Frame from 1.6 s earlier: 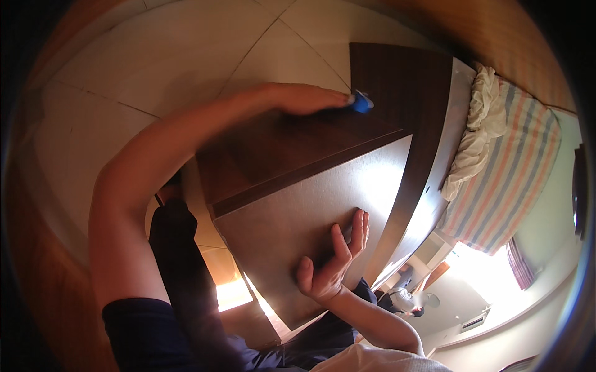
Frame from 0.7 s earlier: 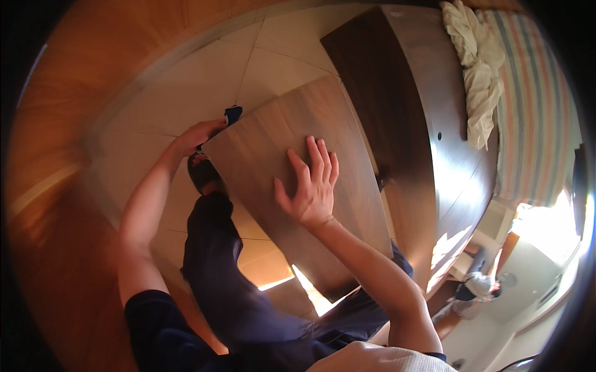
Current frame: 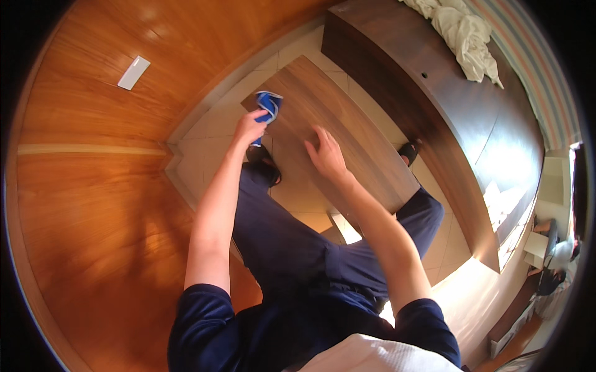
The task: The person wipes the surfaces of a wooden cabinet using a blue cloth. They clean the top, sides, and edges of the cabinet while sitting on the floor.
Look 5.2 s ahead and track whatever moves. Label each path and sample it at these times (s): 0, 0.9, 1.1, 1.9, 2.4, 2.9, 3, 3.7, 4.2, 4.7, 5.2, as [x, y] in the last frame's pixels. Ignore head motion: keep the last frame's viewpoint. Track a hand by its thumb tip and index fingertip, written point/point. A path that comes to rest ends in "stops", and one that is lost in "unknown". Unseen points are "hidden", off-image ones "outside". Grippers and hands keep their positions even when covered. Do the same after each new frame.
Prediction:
blue cloth with white trim: [267, 108] [351, 178] [389, 178] [409, 183] [402, 174] [384, 158] [381, 157] [346, 170] [342, 170] stops
small wooden cabinet: [331, 139] [331, 139] [331, 139] [336, 146] [326, 135] [309, 117] [304, 115] [313, 116] stops
left hand: [263, 124]/[265, 113] [347, 185]/[345, 178] [334, 182]/[323, 182] [326, 158]/[322, 167] [310, 144]/[312, 153] [275, 126]/[276, 132] [275, 124]/[274, 129] [335, 160]/[340, 163] [337, 161]/[339, 155] [337, 169]/[337, 156] [322, 161]/[332, 157]
right hand: [307, 144]/[313, 128] [366, 170]/[359, 172] [387, 169]/[393, 172] [410, 171]/[411, 170] [403, 162]/[404, 162] [387, 148]/[387, 145] [388, 147]/[387, 143] [350, 166]/[348, 160] [353, 157]/[353, 150] [350, 168]/[350, 162] [357, 169]/[351, 164]

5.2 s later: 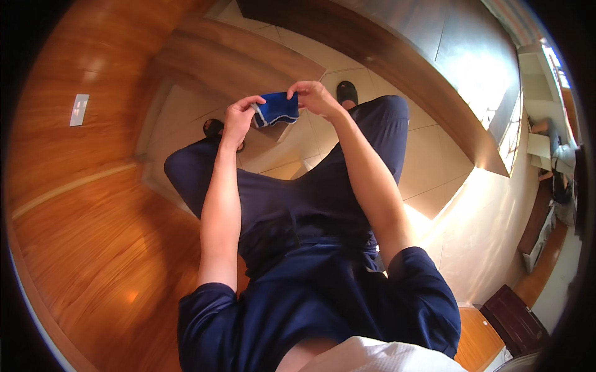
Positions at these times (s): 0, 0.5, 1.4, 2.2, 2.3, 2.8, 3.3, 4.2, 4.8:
blue cloth with white trim: [277, 108] [276, 104] [277, 102] [292, 86] [292, 86] [292, 86] [292, 86] [240, 79] [154, 74]
left hand: [257, 106]/[264, 98] [255, 103]/[260, 93] [262, 98]/[263, 92] [243, 95]/[244, 94] [244, 95]/[245, 96] [252, 101]/[254, 109] [246, 99]/[250, 112] [254, 81]/[241, 66] [156, 62]/[152, 70]
right hand: [295, 101]/[287, 98] [292, 93]/[285, 86] [286, 85]/[287, 87] [303, 87]/[306, 83] [303, 94]/[305, 88] [328, 89]/[331, 87] [317, 86]/[329, 77] [309, 90]/[310, 79] [288, 101]/[287, 87]

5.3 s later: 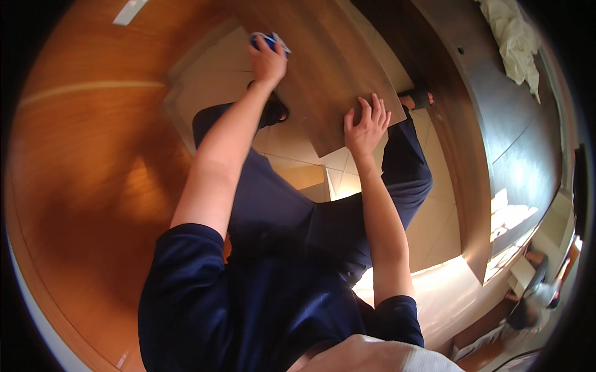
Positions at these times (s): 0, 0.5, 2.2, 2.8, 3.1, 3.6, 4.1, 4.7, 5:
blue cloth with white trim: [268, 44] [325, 139] [243, 9] [300, 93] [320, 146] [359, 141] [363, 137] [362, 124] [361, 123]
left hand: [279, 42]/[255, 35] [339, 150]/[320, 124] [249, 4]/[235, 1] [312, 93]/[291, 78] [334, 151]/[319, 127] [353, 123]/[341, 105] [337, 120]/[335, 111] [319, 91]/[315, 84] [309, 52]/[294, 38]
right hand: [353, 110]/[361, 99] [356, 106]/[365, 95] [351, 117]/[364, 107] [354, 100]/[362, 92] [358, 121]/[363, 113] [375, 127]/[361, 122] [368, 133]/[377, 127] [355, 128]/[371, 116] [345, 127]/[366, 110]

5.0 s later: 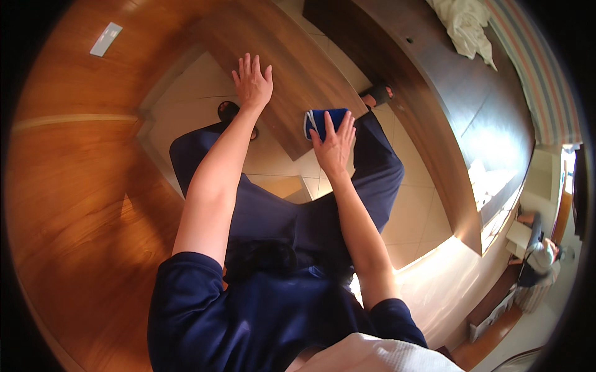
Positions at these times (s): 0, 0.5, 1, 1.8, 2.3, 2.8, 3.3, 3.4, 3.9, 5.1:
blue cloth with white trim: [327, 125] [316, 95] [291, 42] [344, 100] [323, 61] [329, 117] [323, 76] [308, 57] [252, 24] [256, 2]
right hand: [313, 131]/[329, 112] [301, 96]/[310, 75] [276, 45]/[283, 28] [332, 101]/[344, 83] [312, 62]/[322, 45] [318, 123]/[323, 100] [308, 78]/[318, 58] [294, 61]/[303, 41] [240, 31]/[244, 12] [246, 5]/outside

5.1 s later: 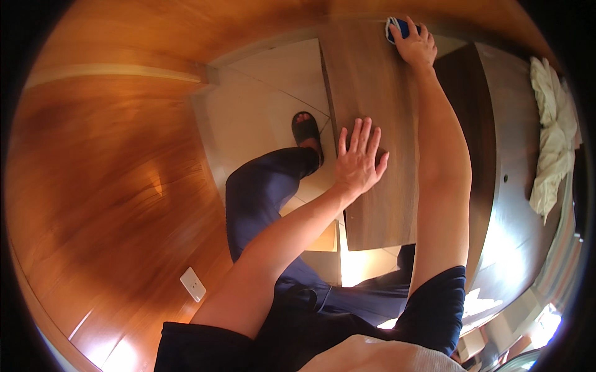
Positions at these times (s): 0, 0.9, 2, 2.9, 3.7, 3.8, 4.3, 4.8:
blue cloth with white trim: [403, 31] [408, 96] [371, 226] hidden [363, 229] [375, 231] [437, 209] [441, 159]
left hand: [387, 156]/[377, 129] [381, 146]/[376, 123] [341, 99]/[345, 102] [338, 62]/[347, 71] [333, 59]/[335, 65] [337, 62]/[335, 66] [348, 63]/[340, 66] [361, 72]/[351, 77]
right hand: [392, 27]/[410, 18] [393, 94]/[407, 77] [357, 222]/[376, 206] [351, 44]/[367, 23] [353, 231]/[366, 214] [366, 230]/[381, 216] [436, 209]/[447, 206] [439, 159]/[455, 157]

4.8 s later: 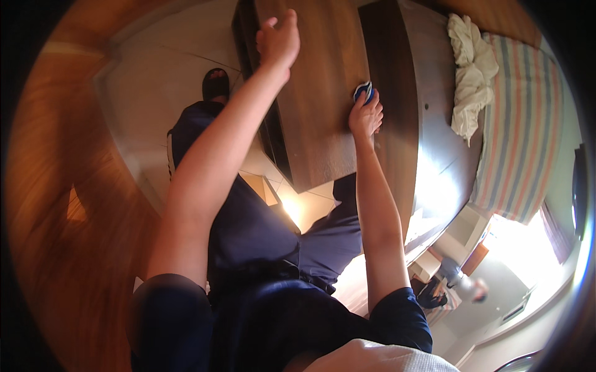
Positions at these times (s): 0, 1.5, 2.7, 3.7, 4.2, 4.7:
blue cloth with white trim: [364, 94] [353, 0] [303, 183] outside outside [276, 99]
left hand: [292, 13]/[274, 21] [292, 13]/[278, 28] outside [177, 3]/[190, 7] outside outside
right hand: [362, 94]/[377, 91] outside [302, 197]/[290, 180] outside [239, 8]/[244, 3] [251, 112]/[254, 100]

